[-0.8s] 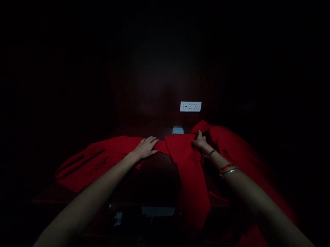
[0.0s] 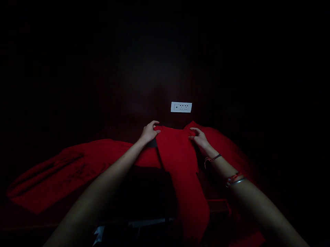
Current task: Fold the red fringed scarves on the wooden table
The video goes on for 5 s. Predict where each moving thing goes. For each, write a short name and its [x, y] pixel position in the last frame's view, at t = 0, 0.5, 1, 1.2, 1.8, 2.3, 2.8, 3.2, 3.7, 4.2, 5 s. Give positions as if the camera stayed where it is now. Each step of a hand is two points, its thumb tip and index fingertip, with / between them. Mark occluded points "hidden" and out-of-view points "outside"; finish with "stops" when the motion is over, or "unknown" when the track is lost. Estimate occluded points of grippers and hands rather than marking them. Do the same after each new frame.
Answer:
red fringed scarf: [168, 148] [165, 153] [161, 158] [162, 158] [165, 157] [167, 158] [163, 160] [167, 162] [165, 163] [162, 165] [167, 164]
left hand: [159, 131]/[158, 124] [151, 152]/[148, 144] [153, 159]/[143, 148] [157, 154]/[147, 146] [167, 167]/[163, 155] [161, 168]/[165, 169] [163, 186]/[160, 168] [167, 151]/[172, 144] [158, 160]/[160, 157] [157, 186]/[158, 179] [167, 174]/[164, 160]
right hand: [189, 137]/[189, 129] [185, 156]/[188, 143] [179, 158]/[186, 147] [179, 156]/[184, 145] [191, 164]/[191, 161] [182, 175]/[185, 176] [184, 180]/[183, 176] [183, 168]/[176, 174] [194, 171]/[189, 170] [194, 194]/[195, 176] [192, 173]/[188, 163]

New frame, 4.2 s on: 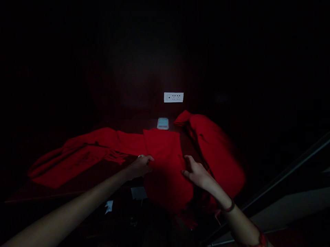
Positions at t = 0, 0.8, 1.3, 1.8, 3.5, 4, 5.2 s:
left hand: [153, 164]/[154, 159] [161, 155]/[159, 145] [149, 142]/[143, 135] [145, 151]/[138, 144] [152, 154]/[141, 140] [143, 141]/[135, 136] [146, 145]/[135, 138]
right hand: [183, 167]/[184, 155] [182, 153]/[179, 146] [164, 147]/[162, 139] [153, 147]/[151, 141] unknown

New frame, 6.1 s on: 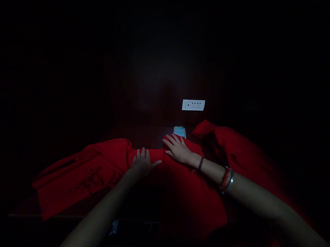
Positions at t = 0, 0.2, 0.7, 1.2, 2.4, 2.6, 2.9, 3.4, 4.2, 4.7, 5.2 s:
red fringed scarf: [165, 163] [166, 161] [170, 164] [170, 166] [164, 164] [164, 164] [163, 165] [164, 165] [161, 164] [166, 164] [171, 168]
left hand: [161, 161]/[147, 150] [162, 163]/[152, 152] [171, 171]/[169, 156] [166, 163]/[164, 149] [157, 161]/[147, 152] [159, 164]/[146, 154] [156, 161]/[146, 153] [157, 161]/[143, 151] [97, 159]/[82, 156] [91, 109]/[92, 98] [163, 150]/[162, 146]
right hand: [167, 152]/[163, 141] [171, 170]/[170, 156] [180, 169]/[180, 157] [179, 168]/[181, 154] unknown

